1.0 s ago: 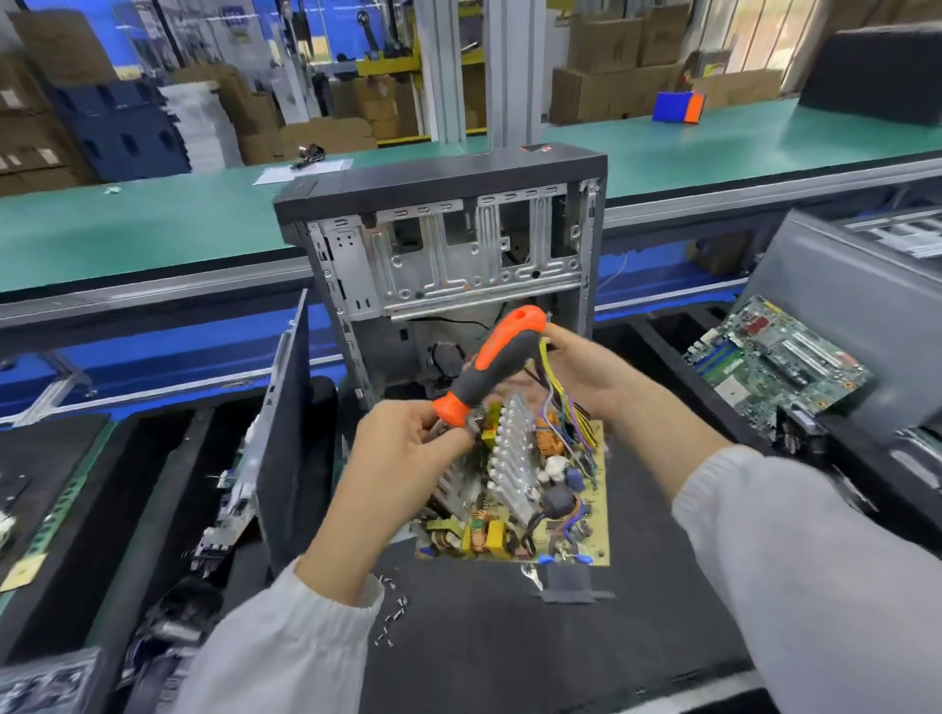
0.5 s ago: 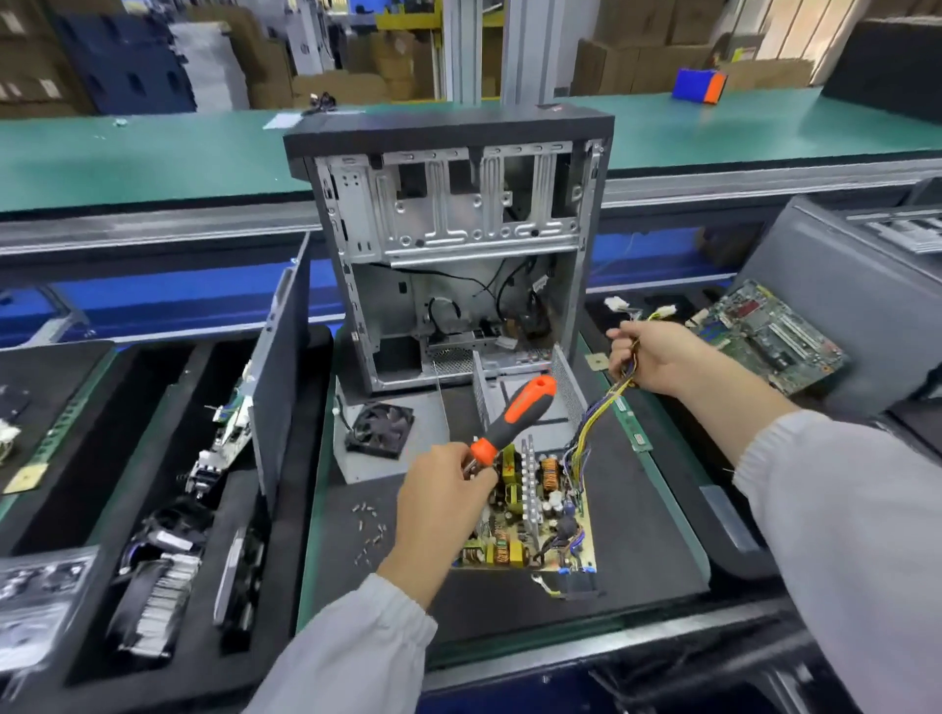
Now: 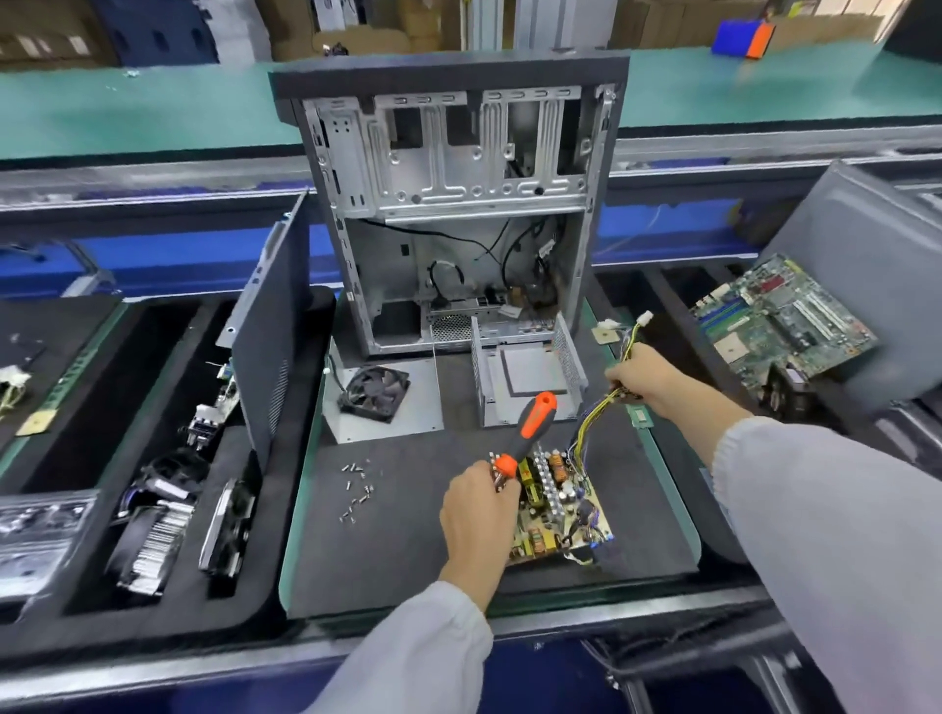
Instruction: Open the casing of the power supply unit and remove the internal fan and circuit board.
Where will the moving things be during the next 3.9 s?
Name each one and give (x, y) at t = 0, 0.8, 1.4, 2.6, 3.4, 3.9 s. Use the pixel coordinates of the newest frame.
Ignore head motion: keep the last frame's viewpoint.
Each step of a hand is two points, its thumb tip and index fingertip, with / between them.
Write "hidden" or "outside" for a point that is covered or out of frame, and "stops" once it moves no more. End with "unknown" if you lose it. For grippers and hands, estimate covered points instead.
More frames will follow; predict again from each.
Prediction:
orange and gray screwdriver: (517, 449) (500, 420) (281, 550) outside outside outside
power supply circuit board with colored wires: (548, 508) (534, 494) (512, 550) hidden hidden hidden
left hand: (505, 474)/(500, 491) (505, 431)/(489, 450) (191, 546)/(163, 505) outside outside outside
right hand: (612, 378)/(616, 371) (603, 354)/(605, 355) (267, 583)/(311, 576) outside outside outside

